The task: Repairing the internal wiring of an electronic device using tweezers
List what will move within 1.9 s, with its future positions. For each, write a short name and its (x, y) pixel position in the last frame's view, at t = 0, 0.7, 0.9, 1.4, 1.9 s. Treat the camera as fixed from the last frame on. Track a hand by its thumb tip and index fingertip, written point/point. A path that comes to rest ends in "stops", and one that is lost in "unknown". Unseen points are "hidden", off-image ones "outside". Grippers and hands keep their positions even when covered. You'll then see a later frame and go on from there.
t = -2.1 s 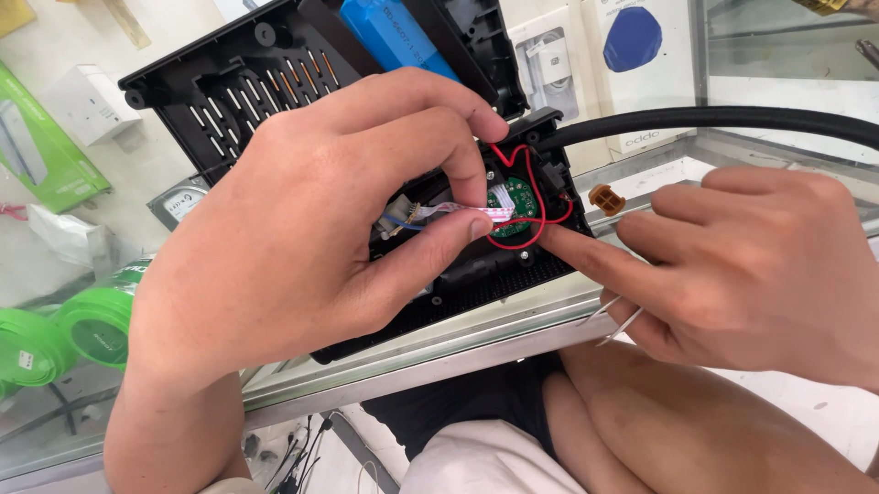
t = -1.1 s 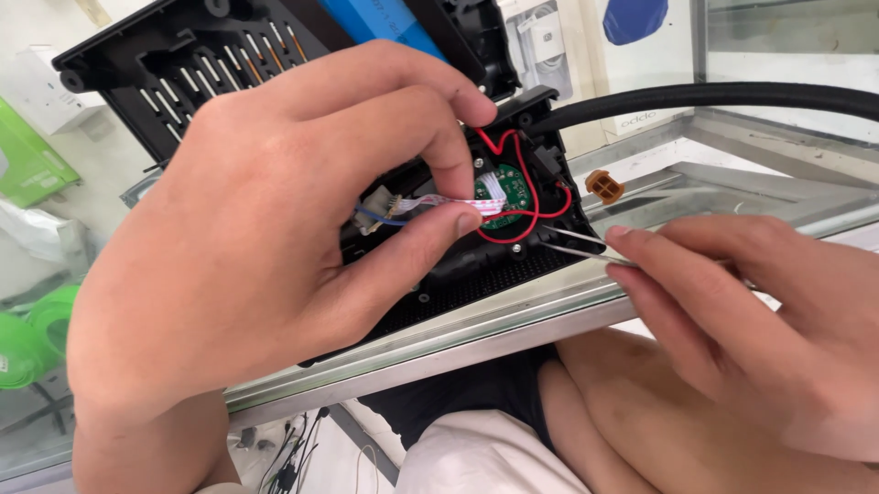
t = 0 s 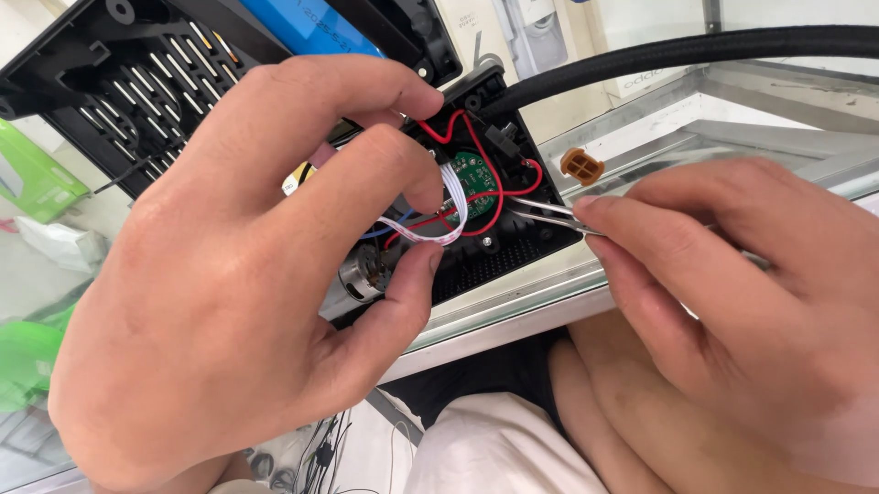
left hand: (459, 233)/(436, 230) (429, 216)/(404, 210) (419, 207)/(394, 201) (342, 199)/(308, 193) (314, 191)/(279, 185)
right hand: (617, 217)/(586, 200) (612, 215)/(580, 203) (616, 214)/(582, 205) (613, 202)/(580, 206) (633, 195)/(598, 199)

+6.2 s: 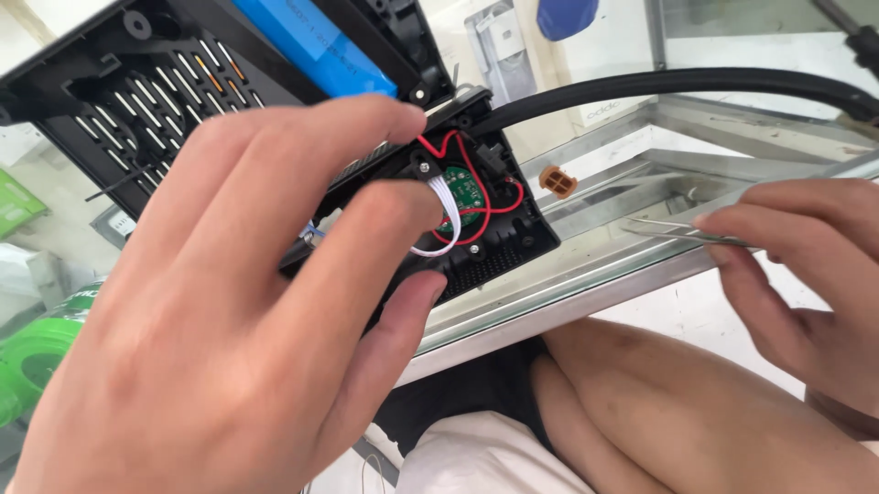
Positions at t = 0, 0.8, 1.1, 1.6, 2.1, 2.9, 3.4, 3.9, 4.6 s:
metal tweezers: (700, 235) (825, 202) (795, 192) (722, 239) (669, 279) (650, 248) outside outside outside
blue battery pack: (310, 38) (310, 38) (310, 38) (310, 38) (310, 38) (310, 38) (309, 41) (326, 26) (311, 33)
left hand: (216, 242)/(159, 243) outside outside (9, 183)/(33, 247) (25, 169)/(24, 179) (20, 181)/(6, 176) (13, 188)/outside (11, 184)/outside (12, 184)/outside
right hand: (729, 234)/(707, 216) (834, 221)/(725, 179) (766, 197)/(769, 142) (677, 203)/(679, 213) (613, 216)/(626, 217) (554, 192)/(535, 135) outside (308, 55)/outside (333, 80)/outside

